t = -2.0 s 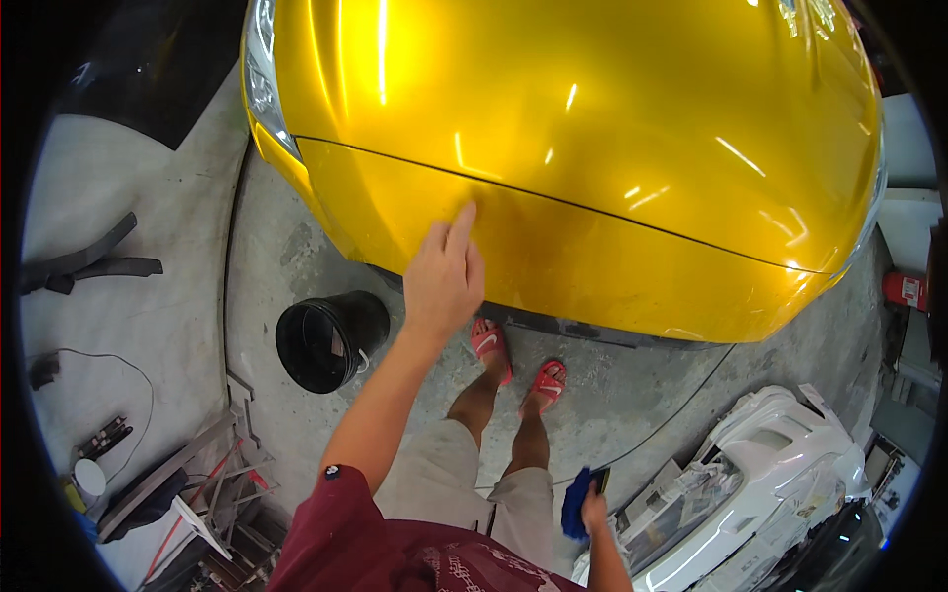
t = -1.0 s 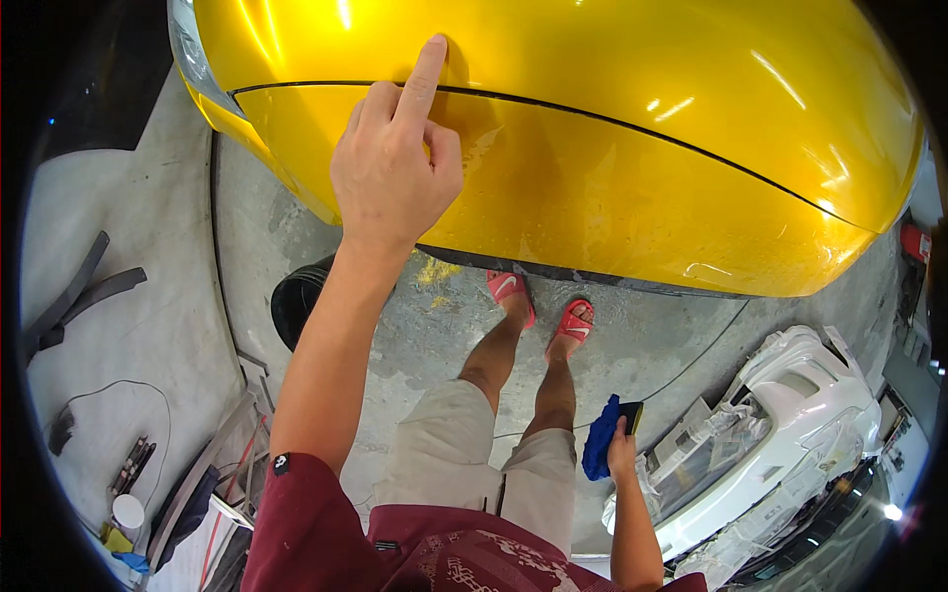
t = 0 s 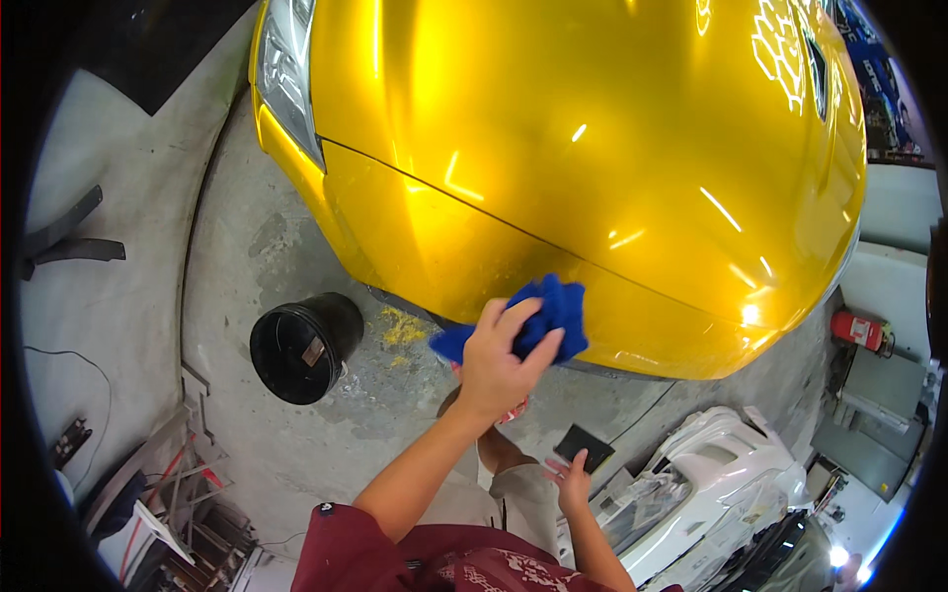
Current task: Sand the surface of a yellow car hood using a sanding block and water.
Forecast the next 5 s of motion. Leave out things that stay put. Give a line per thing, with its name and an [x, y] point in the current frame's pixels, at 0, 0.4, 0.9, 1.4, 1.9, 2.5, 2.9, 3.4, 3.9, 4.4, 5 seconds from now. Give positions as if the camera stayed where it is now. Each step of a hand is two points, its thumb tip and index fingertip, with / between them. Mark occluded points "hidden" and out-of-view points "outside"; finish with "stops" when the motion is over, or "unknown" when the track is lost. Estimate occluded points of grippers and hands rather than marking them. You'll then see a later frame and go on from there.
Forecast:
blue microfiber cloth: [539, 320] [543, 243] [363, 166] [710, 317] [741, 312] [625, 241] [418, 184] [422, 319] [500, 525] [477, 499] [525, 491]
black sandpaper pad: [584, 448] [608, 471] [624, 450] [615, 474] [620, 472] [636, 443] [604, 434] [540, 442] [513, 494] [478, 461] [516, 452]
left hand: [561, 341]/[543, 307] [595, 254]/[605, 229] [383, 139]/[350, 129] [730, 317]/[744, 307] [772, 323]/[781, 311] [658, 254]/[667, 226] [417, 126]/[400, 107] [383, 316]/[378, 311] [502, 505]/[490, 493] [489, 367]/[480, 369] [500, 214]/[513, 241]
right hand: [587, 451]/[562, 454] [605, 469]/[601, 476] [626, 449]/[610, 456] [620, 470]/[598, 477] [626, 469]/[605, 474] [638, 441]/[622, 450] [603, 432]/[589, 445] [541, 442]/[515, 448] [526, 492]/[494, 493] [488, 459]/[467, 484] [524, 450]/[506, 478]

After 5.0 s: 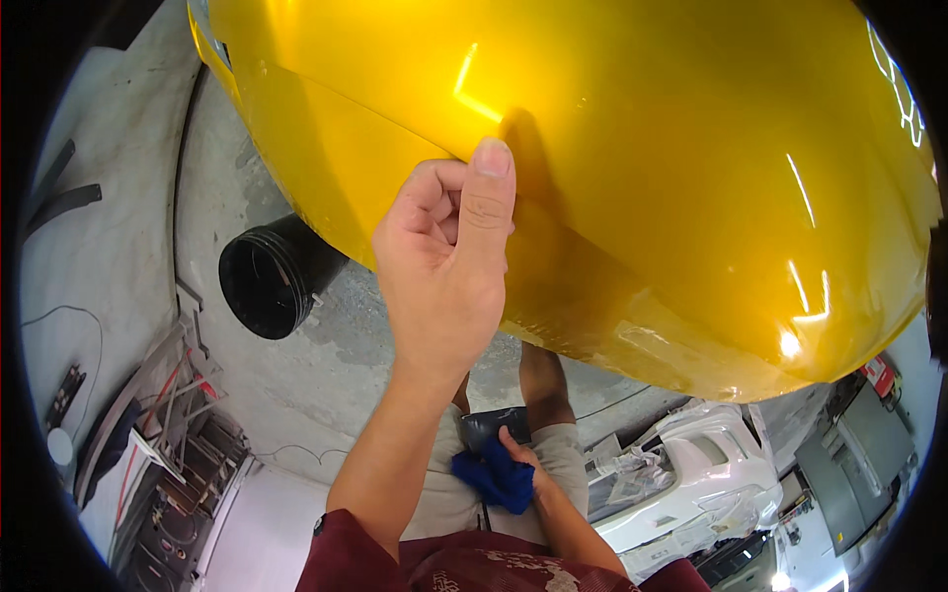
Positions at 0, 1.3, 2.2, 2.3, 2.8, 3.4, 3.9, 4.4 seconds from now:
blue microfiber cloth: [495, 475] hidden hidden hidden hidden [549, 467] [551, 465] [554, 458]
black sandpaper pad: [495, 428] hidden hidden hidden hidden [541, 422] stops
left hand: [479, 145]/[508, 199] [548, 139]/[527, 188] [609, 195]/[529, 178] [613, 199]/[530, 179] [567, 123]/[532, 175] [492, 100]/[514, 181] [585, 178]/[512, 176] [620, 257]/[503, 178]

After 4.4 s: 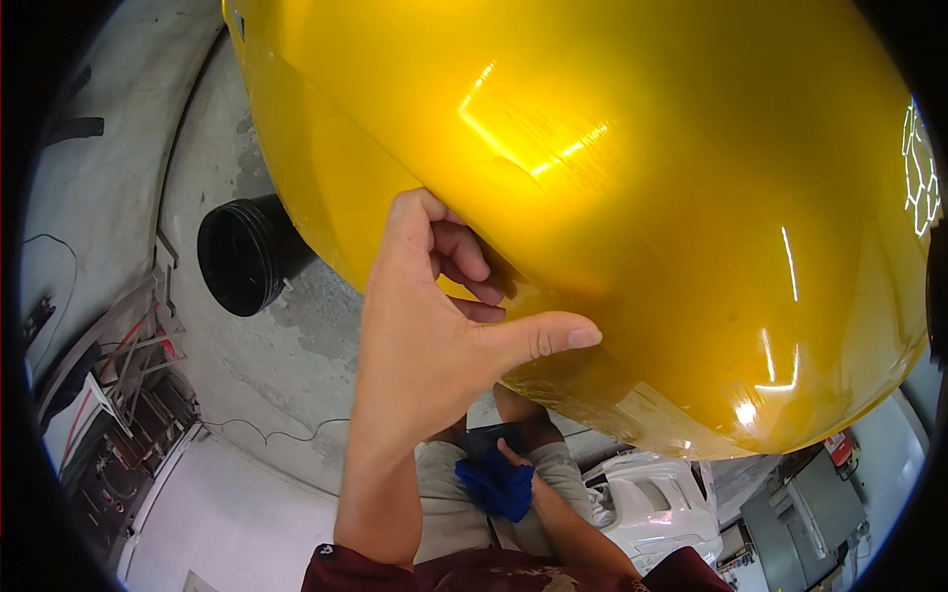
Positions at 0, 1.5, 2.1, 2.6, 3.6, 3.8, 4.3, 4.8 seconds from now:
blue microfiber cloth: [496, 482] [575, 491] [539, 133] [596, 206] [314, 455] [241, 410] [98, 303] [91, 234]
black sandpaper pad: [493, 441] [654, 465] [632, 252] [738, 235] [340, 471] [267, 429] [90, 267] [88, 189]
left hand: [590, 322]/[486, 217] [583, 499]/[591, 446] [342, 322]/[357, 327] [264, 353]/[266, 361] [193, 312]/[200, 303] [147, 318]/[159, 306] [83, 276]/[103, 276] [85, 204]/[97, 207]
right hand: [505, 439]/[470, 460] [654, 484]/[608, 452] [631, 155]/[655, 110] [709, 208]/[772, 199] [331, 471]/[347, 473] [253, 431]/[274, 424] [81, 283]/[104, 280] [77, 200]/[92, 233]

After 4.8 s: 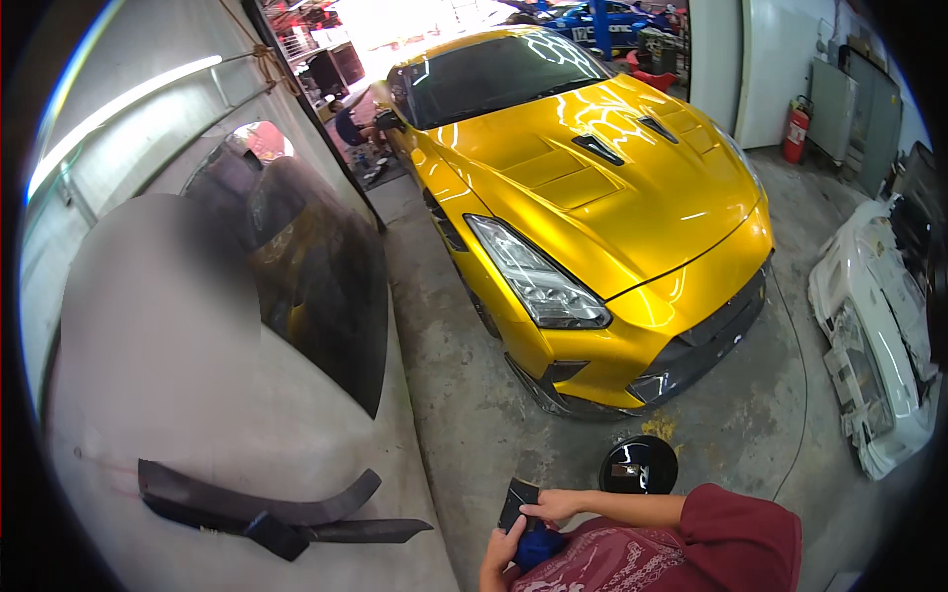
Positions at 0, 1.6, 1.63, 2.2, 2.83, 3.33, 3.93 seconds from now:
blue microfiber cloth: [536, 545] [443, 344] [443, 342] [371, 266] [381, 222] [383, 200] [369, 176]
black sandpaper pad: [518, 503] [464, 340] [463, 338] [382, 276] [400, 225] [403, 208] hidden
black plastic bucket: [638, 468] [632, 479] [631, 481] [573, 447] [520, 431] [500, 405] [473, 370]
left hand: [520, 519]/[523, 528] [465, 335]/[452, 344] [462, 332]/[449, 339] [398, 259]/[390, 267] [398, 222]/[390, 227] [403, 205]/[396, 206] [372, 186]/[370, 185]
right hand: [520, 508]/[550, 525] [591, 482]/[593, 483] [590, 484]/[592, 485] [535, 453]/[537, 454] [494, 434]/[497, 436] [474, 411]/[474, 413] [456, 379]/[457, 382]

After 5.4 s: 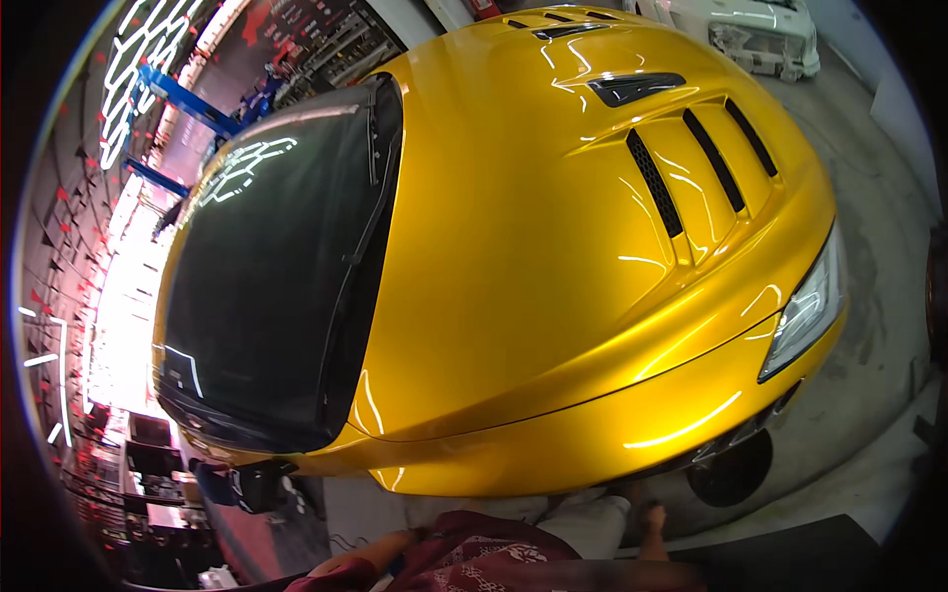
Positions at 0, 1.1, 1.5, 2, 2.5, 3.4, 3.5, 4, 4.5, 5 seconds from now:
blue microfiber cloth: hidden [548, 526] [632, 460] [750, 223] [738, 250] stops
black sandpaper pad: hidden [562, 503] [709, 489] [758, 478] [727, 406] [737, 453] [715, 449] [682, 508] [655, 530] [717, 514]
brown wooden sanding block: [847, 288] [847, 288] [847, 288] [847, 288] [847, 288] [847, 288] [847, 288] [847, 288] [833, 358] [757, 513]
left hand: [426, 552]/[421, 543] [519, 543]/[518, 519] [598, 502]/[600, 474] [799, 301]/[769, 218] [692, 397]/[692, 389] [725, 471]/[729, 444] [729, 466]/[732, 444] [690, 517]/[685, 503] [663, 535]/[649, 541] [729, 491]/[732, 512]
right hand: [642, 507]/[648, 507] [573, 513]/[578, 495] [706, 501]/[717, 497] [758, 489]/[766, 484] [737, 431]/[755, 416] [728, 489]/[742, 484] [683, 498]/[708, 485] [697, 479]/[691, 482] [682, 470]/[681, 469] [744, 522]/[736, 511]

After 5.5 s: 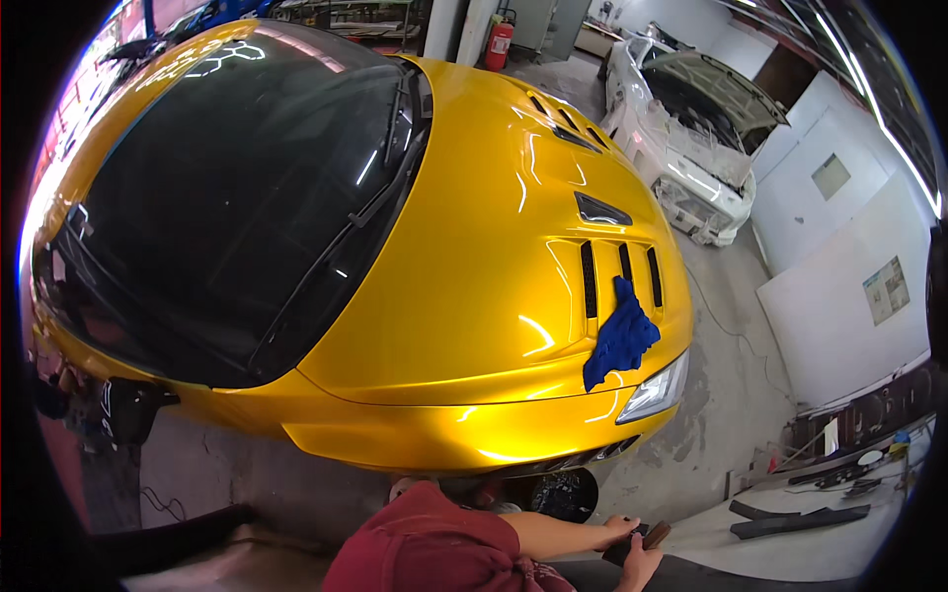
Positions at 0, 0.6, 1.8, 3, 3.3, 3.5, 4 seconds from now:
black sandpaper pad: [622, 548] [646, 520] [645, 504] [646, 484] [653, 498] [661, 481] [661, 477]
brown wooden sanding block: [656, 534] [673, 498] [659, 501] [642, 483] [633, 510] [658, 491] [665, 497]
left hand: [640, 519]/[638, 530] [671, 480]/[675, 491] [663, 473]/[673, 472] [651, 458]/[660, 459] [656, 496]/[653, 498] [673, 484]/[669, 495] [658, 457]/[659, 469]
right hand: [637, 536]/[642, 538] [655, 505]/[687, 494] [657, 507]/[684, 502] [646, 502]/[653, 495] [667, 515]/[689, 496] [682, 498]/[710, 491] [677, 500]/[694, 490]

